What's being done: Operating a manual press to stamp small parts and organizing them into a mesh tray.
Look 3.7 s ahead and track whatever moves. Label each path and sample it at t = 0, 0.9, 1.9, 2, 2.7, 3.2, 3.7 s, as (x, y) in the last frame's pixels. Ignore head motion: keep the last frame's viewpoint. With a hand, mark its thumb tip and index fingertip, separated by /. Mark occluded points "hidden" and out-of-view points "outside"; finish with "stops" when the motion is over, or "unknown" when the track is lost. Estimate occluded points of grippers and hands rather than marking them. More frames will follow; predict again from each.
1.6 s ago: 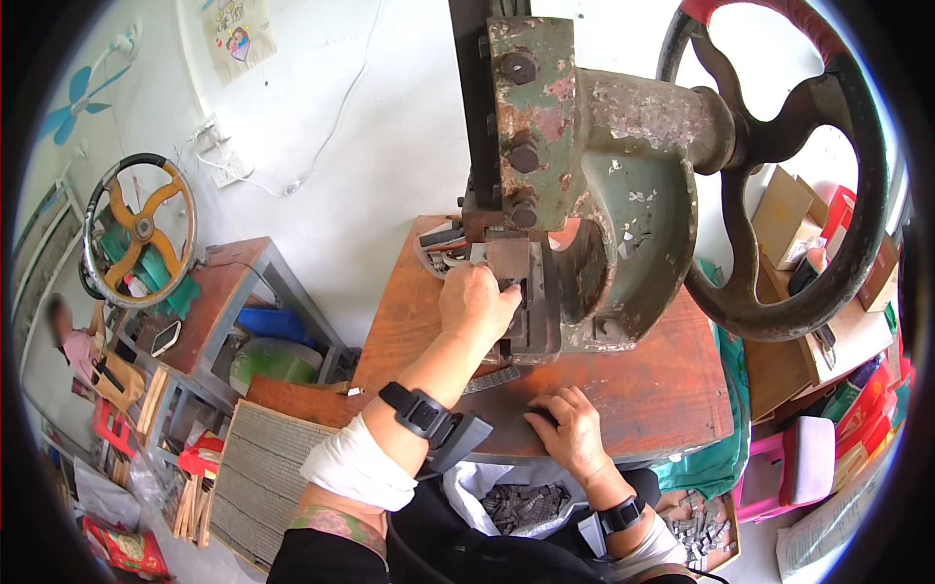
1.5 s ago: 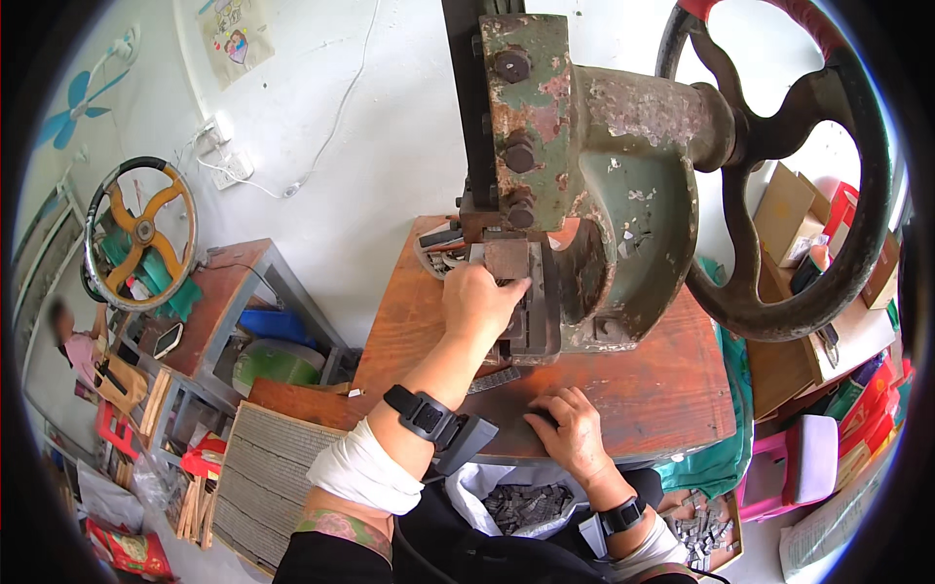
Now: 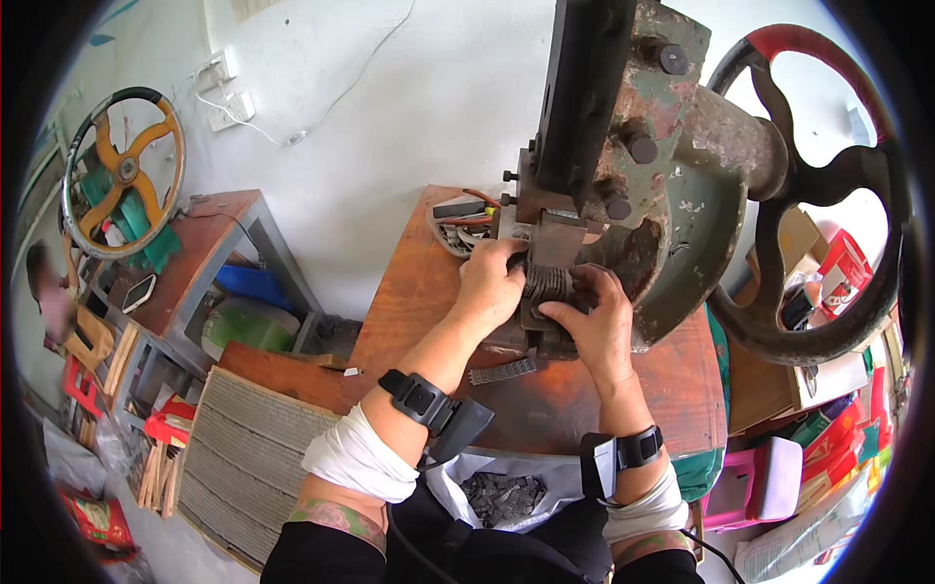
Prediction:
left hand: (514, 266)/(523, 244) (526, 275)/(530, 243) (518, 277)/(527, 247) (518, 280)/(529, 249) (514, 288)/(525, 257) (516, 285)/(528, 250) (522, 292)/(526, 258)

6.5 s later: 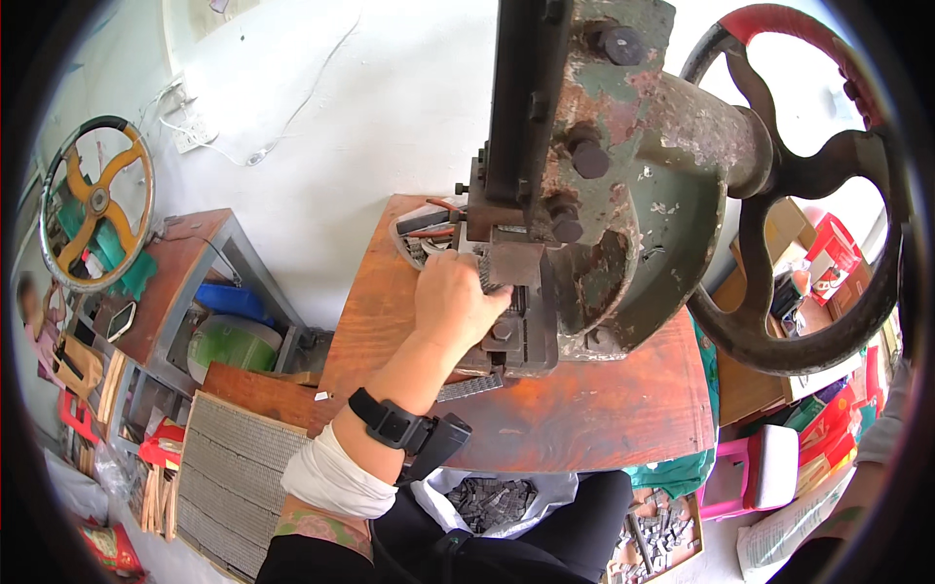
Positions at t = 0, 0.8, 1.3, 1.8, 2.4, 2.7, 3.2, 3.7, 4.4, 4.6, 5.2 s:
bundle of metal link strips: (488, 277) (515, 427) (521, 423) (459, 473) (485, 499) hidden hidden hidden hidden hidden hidden
left hand: (504, 287)/(478, 270) (507, 446)/(501, 393) (516, 448)/(505, 394) (450, 448)/(481, 464) (493, 508)/(468, 489) (458, 402)/(454, 387) (501, 395)/(496, 391) (497, 367)/(500, 365) (481, 388)/(479, 368) (474, 398)/(476, 370) (466, 409)/(467, 367)

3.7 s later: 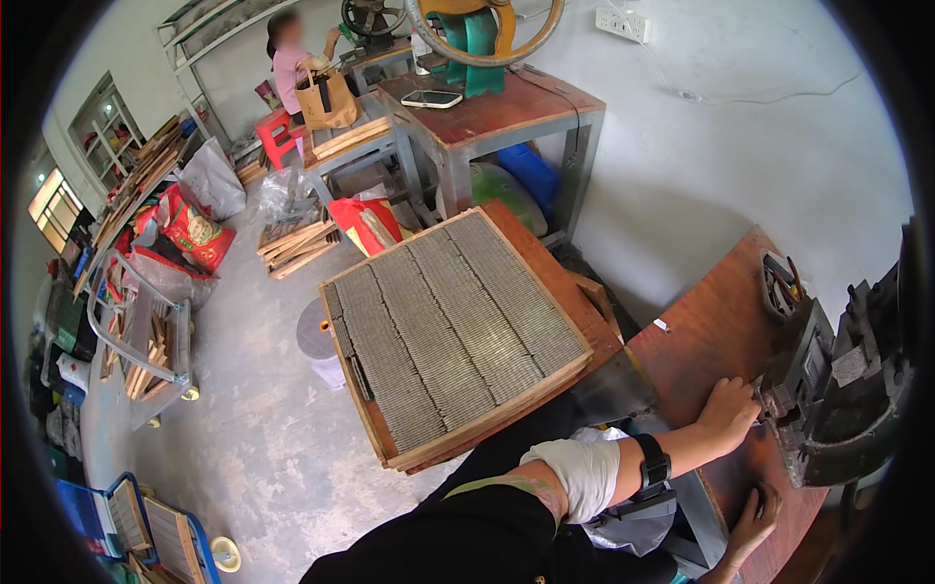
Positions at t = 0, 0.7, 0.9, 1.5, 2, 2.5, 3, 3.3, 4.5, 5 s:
small stack of metal link strips: hidden hidden hidden hidden hidden hidden hidden (362, 383) (362, 391) (709, 445)
left hand: (746, 418)/(746, 418) (730, 422)/(744, 408) (720, 425)/(740, 407) (714, 428)/(746, 400) (492, 351)/(490, 326) (360, 382)/(350, 369) (356, 401)/(350, 383) (356, 396)/(353, 376) (356, 398)/(363, 383) (686, 438)/(693, 423)
right hand: (758, 496)/(763, 487) (745, 495)/(754, 489) (743, 494)/(751, 489) (736, 479)/(751, 465) (735, 441)/(739, 430) (744, 440)/(746, 427) (741, 442)/(743, 429) (739, 433)/(746, 421) (369, 409)/(375, 403) (709, 465)/(717, 455)

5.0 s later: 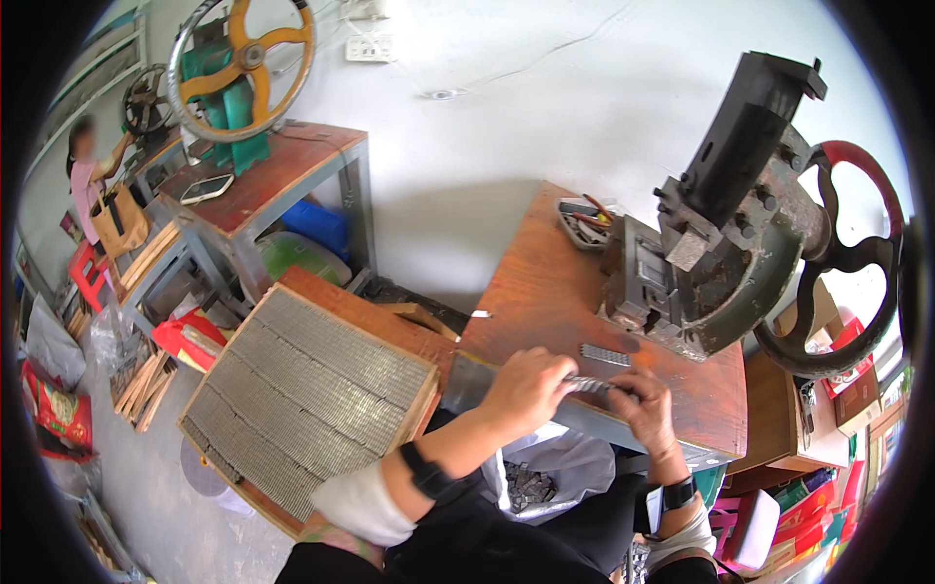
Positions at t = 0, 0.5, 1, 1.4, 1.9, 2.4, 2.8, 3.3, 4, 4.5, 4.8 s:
small stack of metal link strips: (587, 385) (619, 353) hidden hidden hidden hidden hidden (588, 362) hidden hidden hidden
small stack of metal link strips: hidden hidden (229, 466) (234, 467) (230, 462) (235, 467) (232, 458) (462, 384) (614, 366) (608, 372) (608, 372)
left hand: (563, 391)/(561, 376) (602, 359)/(604, 345) (221, 454)/(209, 440) (227, 468)/(222, 451) (233, 474)/(229, 453) (240, 474)/(233, 455) (241, 471)/(232, 461) (236, 474)/(226, 454) (219, 474)/(212, 461) (227, 473)/(221, 458) (238, 470)/(236, 457)
right hand: (602, 398)/(603, 387) (617, 371)/(618, 347) (584, 371)/(585, 354) (261, 481)/(237, 466) (256, 475)/(244, 468) (246, 468)/(232, 463) (239, 461)/(237, 452) (506, 393)/(499, 380) (635, 375)/(642, 354) (472, 417)/(461, 411) (261, 481)/(254, 462)

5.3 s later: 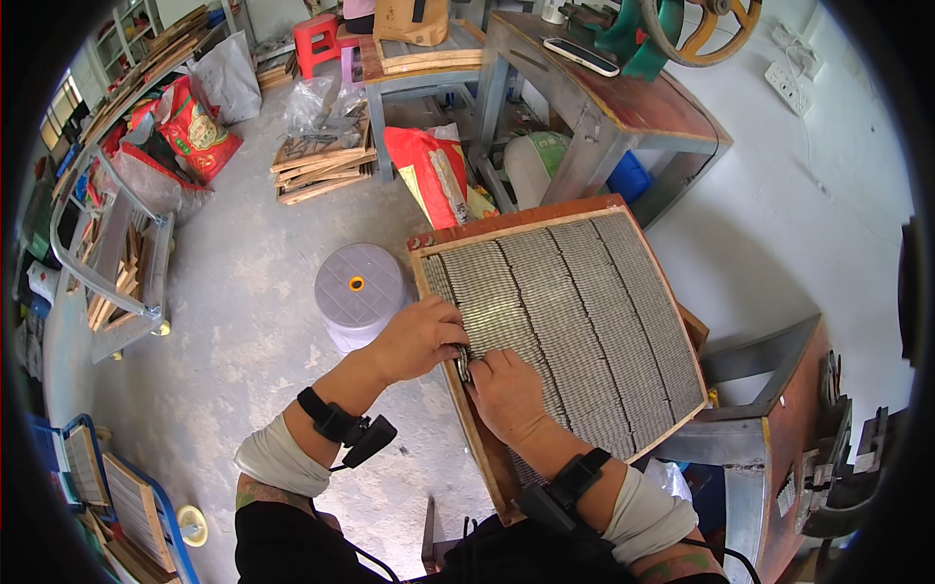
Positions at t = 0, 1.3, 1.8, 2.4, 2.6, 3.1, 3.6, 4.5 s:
bundle of metal link strips: (463, 362) (618, 388) (783, 501) (788, 504) (785, 503) (788, 500) (835, 458) (828, 454)
left hand: (454, 356)/(463, 344) (562, 376)/(578, 359) (756, 505)/(767, 499) (762, 500)/(791, 482) (762, 501)/(791, 482) (759, 498)/(782, 479) (813, 461)/(820, 437) (825, 431)/(836, 425)
right hand: (475, 381)/(477, 378) (594, 403)/(607, 393) (760, 519)/(768, 510) (757, 513)/(785, 492) (748, 510)/(781, 501) (760, 507)/(788, 484) (765, 509)/(779, 495) (820, 486)/(831, 485)

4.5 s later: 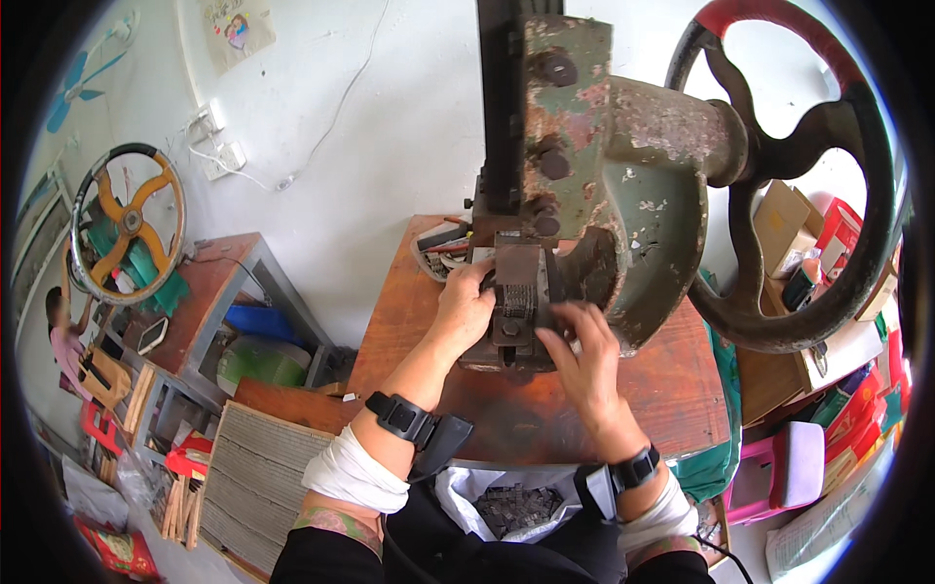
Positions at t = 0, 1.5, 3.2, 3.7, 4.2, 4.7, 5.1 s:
bundle of metal link strips: (516, 299) (528, 300) (520, 301) (479, 277) (513, 415) stops
left hand: (492, 290)/(501, 263) (505, 314)/(506, 288) (540, 326)/(520, 282) (484, 297)/(468, 285) (505, 436)/(493, 400) (494, 439)/(486, 388) (509, 441)/(499, 383)
right hand: (541, 336)/(557, 312) (802, 37)/(806, 70) unknown

